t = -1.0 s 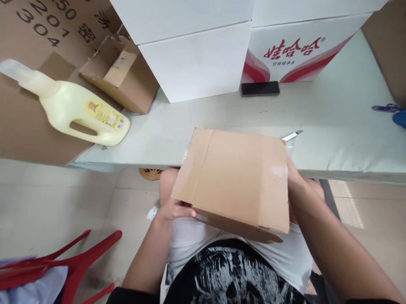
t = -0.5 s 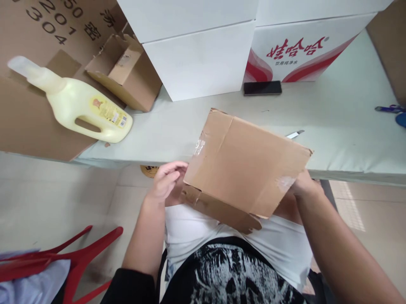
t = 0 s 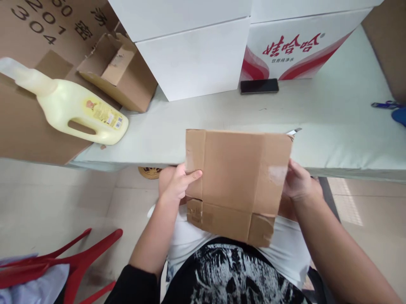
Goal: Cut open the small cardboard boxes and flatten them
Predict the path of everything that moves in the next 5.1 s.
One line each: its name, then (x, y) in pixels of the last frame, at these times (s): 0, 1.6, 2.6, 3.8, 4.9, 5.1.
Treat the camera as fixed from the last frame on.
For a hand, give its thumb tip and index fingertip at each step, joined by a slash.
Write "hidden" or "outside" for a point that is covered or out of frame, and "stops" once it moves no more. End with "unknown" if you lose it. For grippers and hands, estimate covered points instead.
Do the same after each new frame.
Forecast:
flattened brown cardboard box: (236, 186) (317, 63) stops
small taped cardboard box: (119, 74) (119, 74) (125, 76) (200, 125) (206, 122) (207, 122)
left hand: (203, 172)/(200, 161) (227, 152)/(225, 142) (134, 99)/(124, 82) (243, 141)/(248, 132) (175, 127)/(176, 104) (180, 121)/(184, 98)
right hand: (280, 158)/(262, 159) (313, 103)/(318, 98) (222, 151)/(220, 143) (235, 149)/(236, 133) (225, 122)/(228, 108) (225, 114)/(228, 109)

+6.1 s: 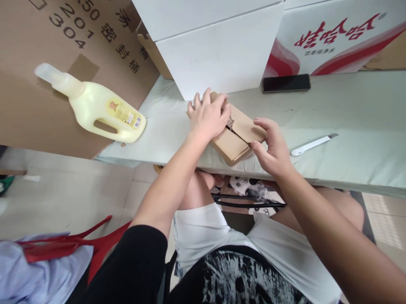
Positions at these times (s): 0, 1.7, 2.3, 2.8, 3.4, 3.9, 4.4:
small taped cardboard box: (233, 131) (254, 131) (260, 130) (262, 132) (263, 132) (262, 135) (263, 139)
right hand: (253, 143)/(250, 124) (248, 173)/(240, 167) (252, 176)/(243, 168) (278, 153)/(273, 135) (277, 154)/(271, 135) (279, 152)/(271, 133) (278, 157)/(271, 139)

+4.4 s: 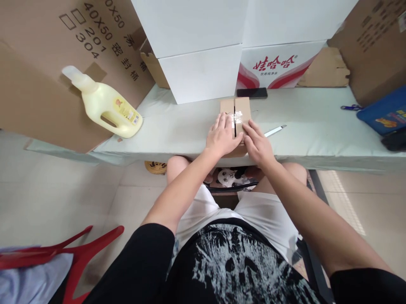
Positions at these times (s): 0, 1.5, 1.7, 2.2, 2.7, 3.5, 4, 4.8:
white utility knife: (274, 131) hidden (245, 121) (247, 126) stops

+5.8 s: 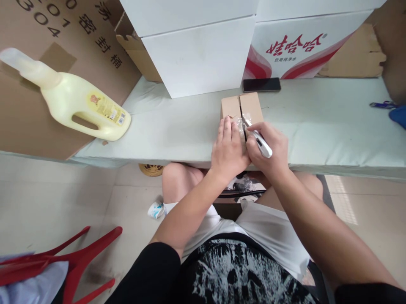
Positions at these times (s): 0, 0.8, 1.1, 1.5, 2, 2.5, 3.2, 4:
white utility knife: (259, 139) (281, 116) (287, 107) (287, 105) (284, 101) (279, 101) (277, 104) (280, 102)
right hand: (251, 138)/(248, 136) (262, 114)/(258, 109) (254, 103)/(250, 106) (250, 112)/(252, 112) (248, 106)/(253, 112) (248, 108)/(254, 115) (249, 113)/(252, 116) (250, 117)/(253, 120)

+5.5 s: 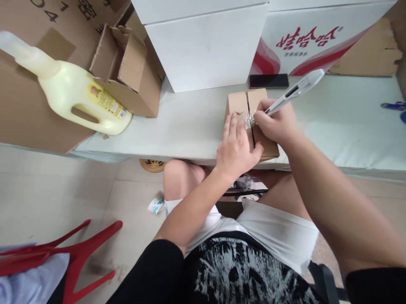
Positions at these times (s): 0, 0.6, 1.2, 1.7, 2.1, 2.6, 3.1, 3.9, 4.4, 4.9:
small taped cardboard box: (251, 124) (252, 125) (252, 124) (252, 124) (252, 125) (253, 124) (252, 122) (227, 127) (241, 127) (257, 139)
white utility knife: (291, 95) (297, 91) (311, 83) (333, 123) (287, 137) (301, 141) stops
left hand: (256, 142)/(245, 118) (256, 142)/(244, 119) (257, 142)/(244, 117) (257, 141)/(245, 118) (256, 142)/(244, 118) (258, 140)/(245, 118) (251, 145)/(237, 113) (207, 151)/(218, 141) (236, 165)/(231, 158) (229, 172)/(232, 182)
right hand: (257, 118)/(261, 120) (258, 116)/(263, 120) (259, 114)/(266, 119) (303, 107)/(303, 115) (284, 140)/(283, 130) (279, 141)/(286, 120) (265, 146)/(269, 133) (248, 156)/(253, 142) (255, 158)/(259, 145) unknown

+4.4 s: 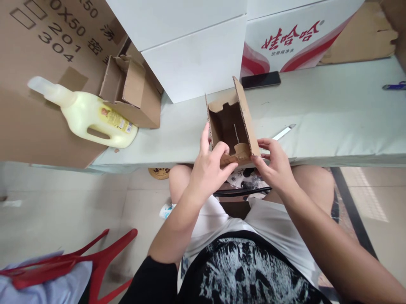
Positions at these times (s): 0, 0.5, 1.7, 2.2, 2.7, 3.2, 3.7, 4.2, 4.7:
small taped cardboard box: (232, 127) (247, 138) (237, 134) (238, 138) (237, 141) (238, 138) (239, 139) (238, 141) (235, 142)
left hand: (232, 164)/(226, 158) (225, 171)/(228, 180) (215, 170)/(207, 171) (197, 150)/(192, 150) (202, 155)/(198, 156) (207, 160)/(199, 163) (206, 160)/(202, 159) (206, 147)/(202, 150) (191, 147)/(191, 153)

